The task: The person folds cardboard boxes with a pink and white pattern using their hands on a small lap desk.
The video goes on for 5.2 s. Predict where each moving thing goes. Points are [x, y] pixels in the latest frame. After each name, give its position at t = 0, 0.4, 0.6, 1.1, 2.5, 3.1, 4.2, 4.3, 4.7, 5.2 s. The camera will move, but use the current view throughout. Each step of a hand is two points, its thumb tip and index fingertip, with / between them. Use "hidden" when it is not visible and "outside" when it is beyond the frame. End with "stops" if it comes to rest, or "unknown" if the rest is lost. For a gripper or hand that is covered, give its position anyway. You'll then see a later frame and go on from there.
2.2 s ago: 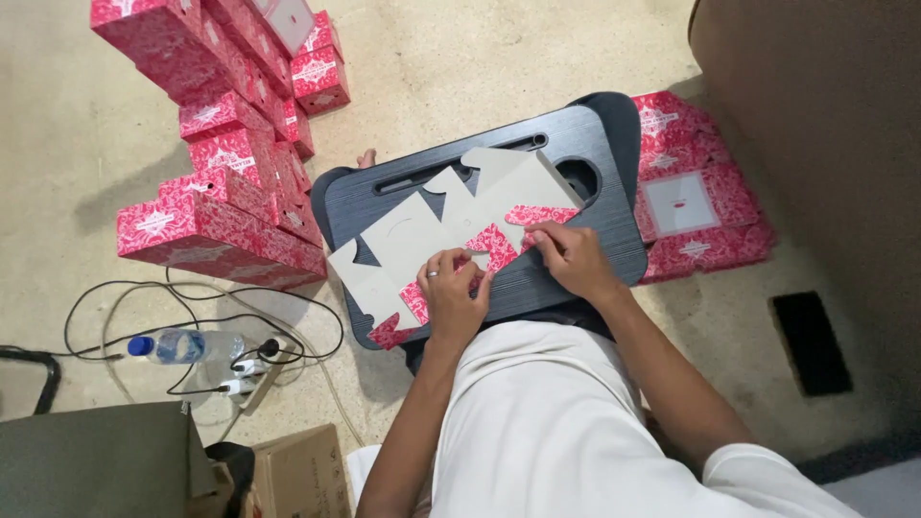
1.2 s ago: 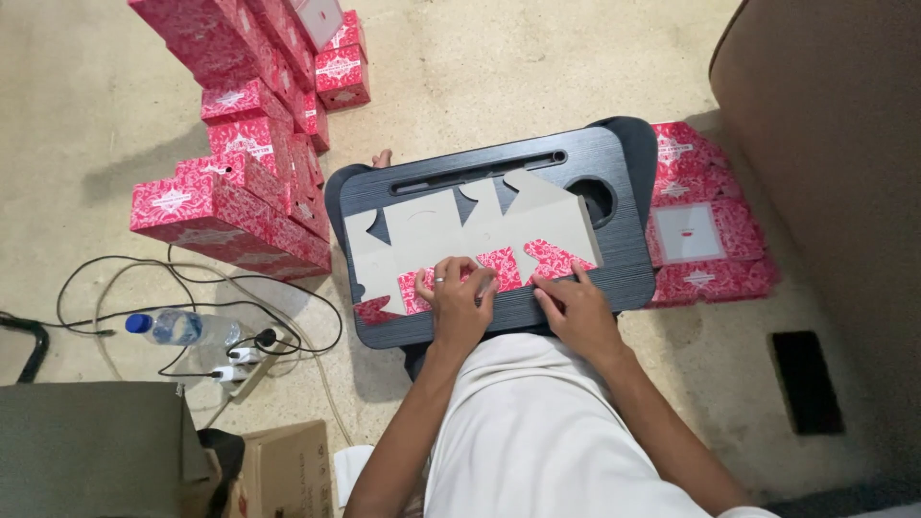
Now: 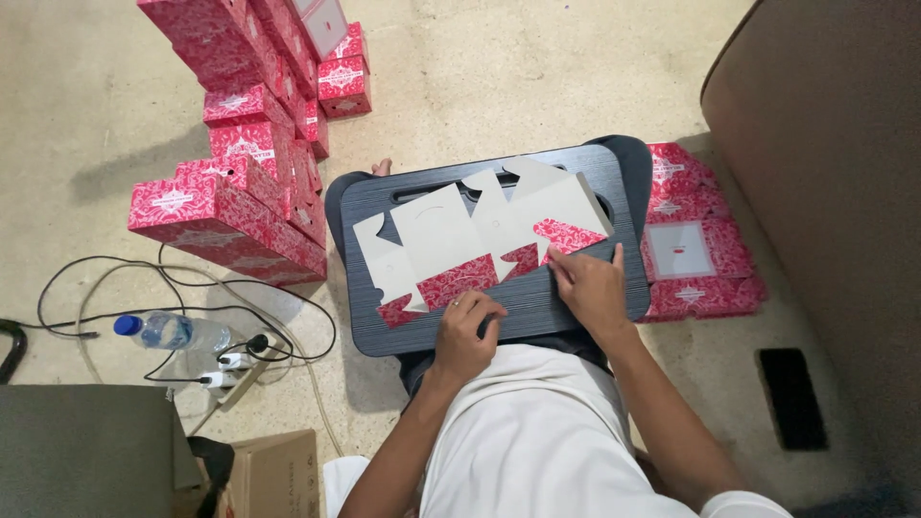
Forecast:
pink patterned cardboard box blank: [475, 237] [493, 224] [512, 213] [537, 212] [560, 204] [564, 221] [544, 248] [537, 247] [522, 244] [517, 244]
left hand: [496, 314]/[505, 317] [497, 318]/[507, 318] [475, 301]/[476, 295] [476, 315]/[471, 295] [504, 306]/[505, 320] [486, 309]/[485, 327] [503, 308]/[500, 311] [507, 306]/[502, 310] [496, 320]/[486, 307] [480, 307]/[478, 320]
right hand: [551, 267]/[550, 252] [568, 245]/[572, 236] [591, 233]/[593, 225] [601, 234]/[606, 228] [504, 299]/[506, 313] [516, 292]/[524, 319] [507, 317]/[526, 343] [508, 321]/[527, 344] [537, 290]/[549, 320] [550, 280]/[559, 313]

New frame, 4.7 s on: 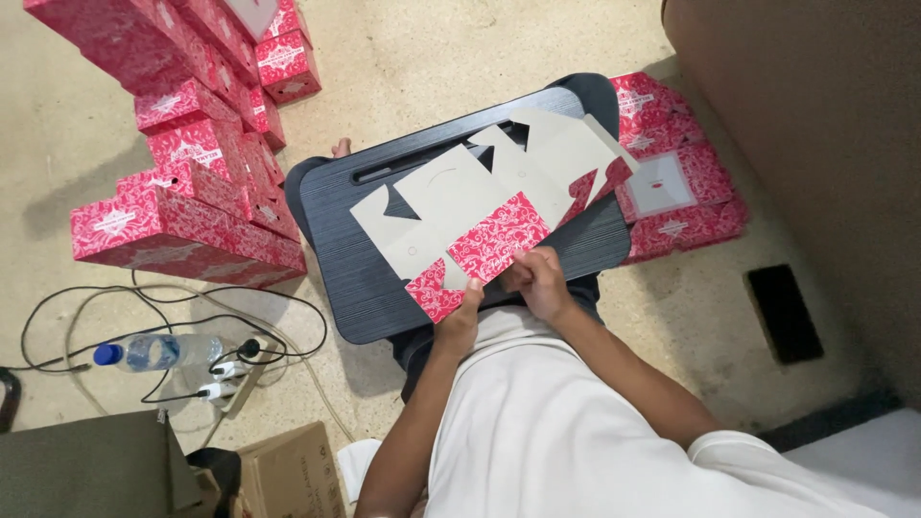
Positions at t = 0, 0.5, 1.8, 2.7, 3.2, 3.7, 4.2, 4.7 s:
pink patterned cardboard box blank: [492, 204] [485, 205] [429, 249] [426, 246] [432, 233] [416, 179] [444, 165] [463, 165]
left hand: [480, 286]/[467, 274] [457, 276]/[458, 289] [480, 288]/[476, 310] [481, 281]/[466, 264] [482, 283]/[463, 260] [488, 238]/[489, 253] [487, 252]/[487, 275] [497, 260]/[491, 289]
right hand: [513, 249]/[529, 278] [524, 237]/[537, 269] [507, 259]/[521, 288] [491, 271]/[501, 305] [535, 237]/[541, 255] [497, 252]/[502, 271] [498, 259]/[499, 280] [518, 235]/[515, 273]

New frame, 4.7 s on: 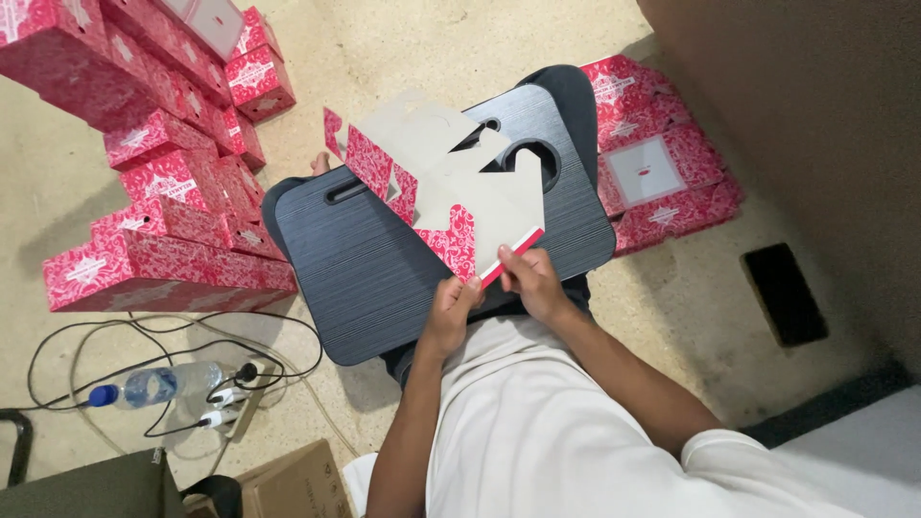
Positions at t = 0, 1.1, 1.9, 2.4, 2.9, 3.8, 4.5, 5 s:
pink patterned cardboard box blank: [435, 180] [463, 162] [472, 163] [486, 164] [494, 169] [519, 191] [503, 200] [493, 203]
left hand: [478, 275]/[475, 305] [466, 266]/[472, 287] [482, 275]/[474, 303] [490, 286]/[489, 312] [488, 294]/[487, 319] [472, 292]/[473, 316] [436, 264]/[458, 283] [485, 309]/[482, 324]
right hand: [498, 246]/[499, 285] [475, 269]/[490, 295] [484, 262]/[487, 245] [470, 268]/[487, 286] [486, 234]/[497, 261] [496, 233]/[508, 258] [482, 269]/[505, 289] [471, 283]/[465, 260]

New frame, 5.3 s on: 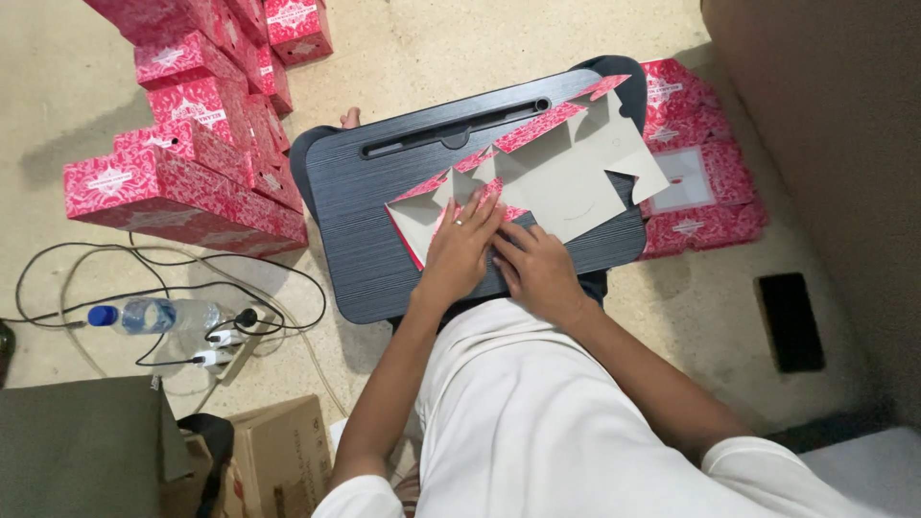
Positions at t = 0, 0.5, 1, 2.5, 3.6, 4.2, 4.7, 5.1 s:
pink patterned cardboard box blank: [532, 180] [527, 183] [499, 196] [494, 191] [473, 214] [468, 219] stops
left hand: [490, 239]/[506, 208] [494, 233]/[501, 204] [480, 232]/[475, 229] [470, 248]/[498, 227] [479, 242]/[466, 258] [479, 241]/[463, 252] [478, 239]/[464, 251] [485, 255]/[462, 229]
right hand: [496, 259]/[489, 242] [523, 243]/[511, 225] [560, 276]/[553, 262] [583, 217]/[556, 193] [586, 260]/[571, 249] [559, 276]/[547, 223] [594, 271]/[598, 202] [587, 233]/[608, 216]

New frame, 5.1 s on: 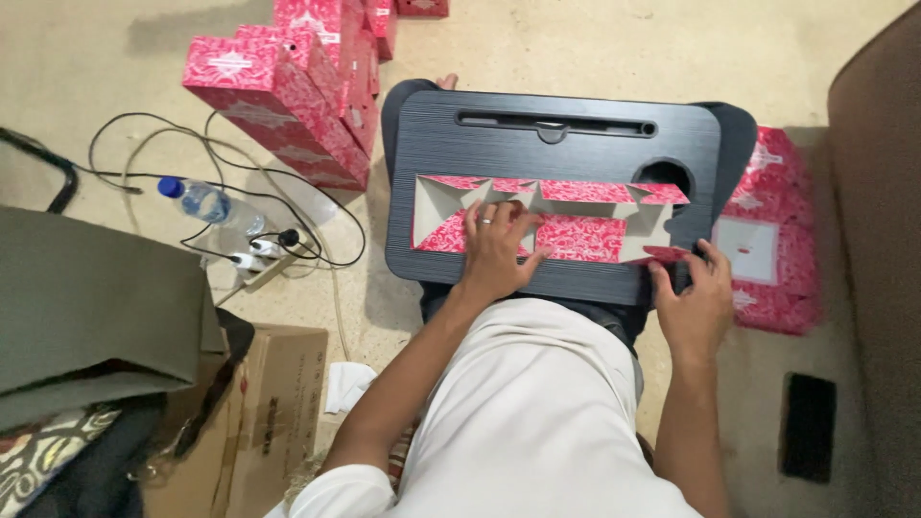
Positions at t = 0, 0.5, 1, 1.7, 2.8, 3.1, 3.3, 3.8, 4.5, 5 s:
pink patterned cardboard box blank: [544, 219] [517, 210] [522, 205] [590, 142] [556, 199] [543, 217] [548, 204] [578, 183] [546, 202] [584, 200]
left hand: [549, 255]/[536, 223] [543, 235]/[528, 233] [526, 222]/[511, 225] [568, 255]/[569, 237] [565, 248]/[556, 253] [555, 256]/[553, 244] [556, 256]/[557, 250] [553, 256]/[562, 289] [550, 258]/[550, 294] [557, 264]/[551, 292]
right hand: [652, 269]/[679, 259] [609, 258]/[632, 233] [578, 241]/[583, 222] [609, 180]/[602, 193] [607, 218]/[593, 235] [565, 224]/[573, 248] [561, 233]/[564, 258] [595, 218]/[560, 264] [582, 230]/[561, 264] [583, 237]/[571, 265]

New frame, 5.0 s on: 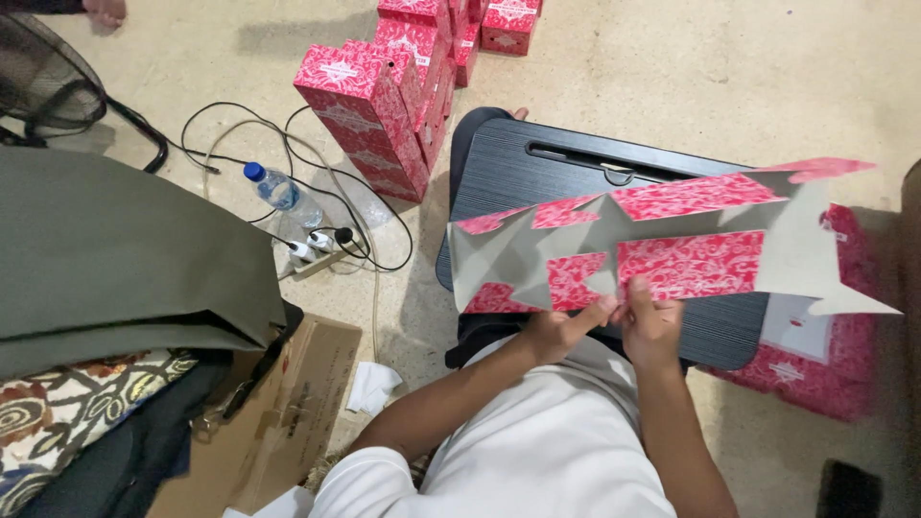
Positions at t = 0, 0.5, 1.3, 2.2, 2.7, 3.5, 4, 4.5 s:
pink patterned cardboard box blank: [648, 242] [620, 245] [540, 225] [531, 217] [564, 216] [556, 219] stops
left hand: [615, 298]/[604, 325] [609, 299]/[586, 267] [532, 269]/[532, 268] [534, 268]/[510, 257] [556, 265]/[544, 256] [565, 245]/[563, 248] [574, 255]/[570, 257] [568, 251]/[562, 256]
right hand: [638, 279]/[621, 304] [647, 269]/[616, 312] [624, 275]/[608, 311] [675, 268]/[659, 270] [666, 275]/[691, 253] [671, 276]/[670, 272] [646, 275]/[651, 263] [638, 267]/[639, 255]

